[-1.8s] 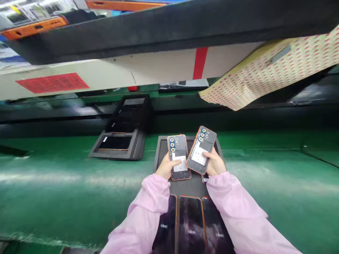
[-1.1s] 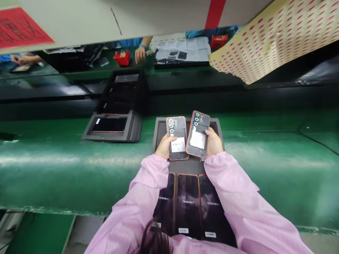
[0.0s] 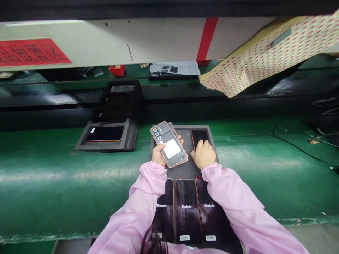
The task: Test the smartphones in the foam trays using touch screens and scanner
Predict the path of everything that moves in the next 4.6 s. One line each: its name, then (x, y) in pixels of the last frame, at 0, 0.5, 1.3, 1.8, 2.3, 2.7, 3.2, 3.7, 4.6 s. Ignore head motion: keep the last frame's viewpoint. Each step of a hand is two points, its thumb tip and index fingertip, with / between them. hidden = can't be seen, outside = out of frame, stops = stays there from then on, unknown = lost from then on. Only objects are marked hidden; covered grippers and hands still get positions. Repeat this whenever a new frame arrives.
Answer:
orange-edged smartphone: (173, 143) (167, 147) (167, 150) (166, 149) (168, 152) (186, 159) (182, 154) (182, 155) (185, 154)
orange-edged smartphone: (168, 144) (170, 146) (170, 149) (169, 149) (171, 152) (187, 155) (182, 150) (182, 151) (184, 150)
orange-edged smartphone: (200, 142) (196, 141) (184, 146) (183, 147) (179, 151) (188, 152) (182, 148) stops
left hand: (166, 145)/(174, 135) (163, 140)/(175, 137) (170, 141)/(179, 142) (172, 142)/(177, 139) (179, 153)/(178, 141) (182, 163)/(185, 155) (166, 150)/(168, 147) (166, 152)/(170, 149) (166, 151)/(171, 149)
right hand: (190, 150)/(196, 140) (201, 143)/(198, 134) (193, 147)/(188, 136) (191, 148)/(186, 138) (183, 149)/(189, 136) (186, 158)/(185, 146) (193, 145)/(189, 141) (189, 146)/(189, 139) (195, 151)/(193, 135)

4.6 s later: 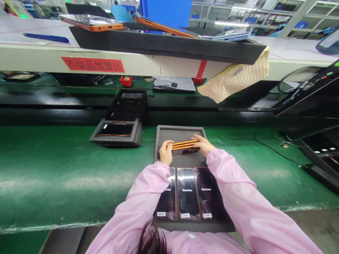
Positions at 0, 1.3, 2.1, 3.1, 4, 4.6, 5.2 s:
left hand: (170, 145)/(173, 143) (170, 145)/(174, 144) (182, 150)/(188, 147) (181, 148)/(187, 144) (181, 147)/(185, 144) (182, 148)/(186, 145) (183, 149)/(187, 146)
right hand: (193, 146)/(191, 135) (186, 141)/(192, 134) (189, 151)/(186, 148) (186, 148)/(182, 146) stops

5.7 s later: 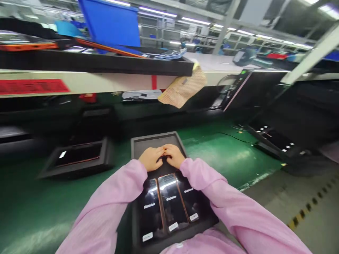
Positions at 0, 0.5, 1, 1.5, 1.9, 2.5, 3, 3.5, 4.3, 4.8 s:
orange-edged smartphone: (164, 153) (170, 154) (166, 144) (168, 155) (169, 156) (169, 157) (170, 156) (169, 154) (169, 155) (165, 158)
orange-edged smartphone: (164, 150) (169, 150) (166, 146) (169, 158) (169, 160) (169, 161) (170, 160) (168, 152) (168, 152) (165, 155)
orange-edged smartphone: (164, 147) (169, 148) (166, 149) (169, 161) (169, 162) (170, 163) (171, 162) (167, 150) (168, 150) (165, 152)
left hand: (161, 159)/(166, 155) (135, 155)/(142, 153) (157, 145)/(163, 144) (153, 155)/(166, 154) (153, 157)/(166, 157) (154, 156)/(167, 157) unknown
right hand: (168, 158)/(162, 156) (150, 166)/(147, 158) (170, 142)/(164, 142) (182, 151)/(167, 151) (182, 153)/(168, 153) (182, 153)/(168, 156) (187, 154)/(171, 153) (171, 145)/(174, 150) (183, 148)/(180, 151) (171, 160)/(173, 157)

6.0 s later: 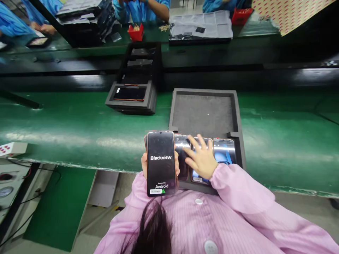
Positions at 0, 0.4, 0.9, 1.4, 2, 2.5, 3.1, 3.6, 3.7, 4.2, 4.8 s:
orange-edged smartphone: (161, 163) (160, 165) (149, 162) (186, 156) (226, 137) (217, 111) (222, 111) stops
orange-edged smartphone: (147, 147) (143, 148) (131, 149) (181, 156) (194, 135) (201, 110) stops
orange-edged smartphone: (145, 144) (140, 146) (129, 147) (177, 156) (182, 132) (186, 107) stops
left hand: (147, 152)/(175, 147) (143, 154)/(170, 150) (133, 155)/(157, 144) (190, 152)/(193, 144) (194, 121)/(208, 130) (192, 100)/(194, 104) (175, 136)/(176, 127) (172, 182)/(176, 177) (172, 185)/(176, 179) (169, 171)/(170, 155) (170, 164)/(171, 150)
right hand: (185, 161)/(181, 152) (187, 165)/(185, 169) (193, 149)/(189, 144) (195, 146)/(194, 125) (230, 113)/(224, 108) (216, 102)/(229, 88) (233, 187)/(228, 182) (220, 193)/(214, 180) (216, 195)/(209, 182) (215, 192)/(207, 183) (210, 193)/(204, 188)

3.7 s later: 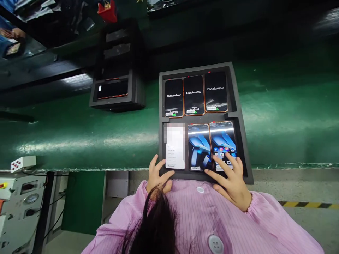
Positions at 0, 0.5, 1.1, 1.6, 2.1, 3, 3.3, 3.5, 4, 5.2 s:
left hand: (170, 179)/(174, 172) (164, 166)/(164, 150) (165, 159)/(164, 144) (167, 143)/(166, 129) (165, 143)/(166, 129) (164, 162)/(155, 146) (164, 161)/(154, 146) (164, 162)/(155, 146) (163, 162)/(155, 146) (160, 155)/(157, 142)
right hand: (214, 184)/(206, 172) (212, 181)/(205, 172) (208, 182)/(202, 178) (208, 182)/(202, 176) (208, 182)/(202, 176) (198, 178)/(195, 164) (234, 171)/(231, 165) (234, 174)/(231, 168) (241, 177)/(243, 184) (253, 169)/(263, 152)

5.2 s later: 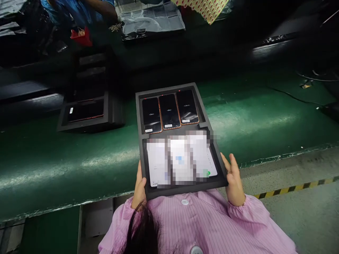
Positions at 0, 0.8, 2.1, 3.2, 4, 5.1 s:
right hand: (228, 173)/(232, 156) (205, 181)/(200, 172) (209, 177)/(207, 170) (207, 181)/(204, 182) (209, 180)/(203, 174) (190, 179)/(189, 177)

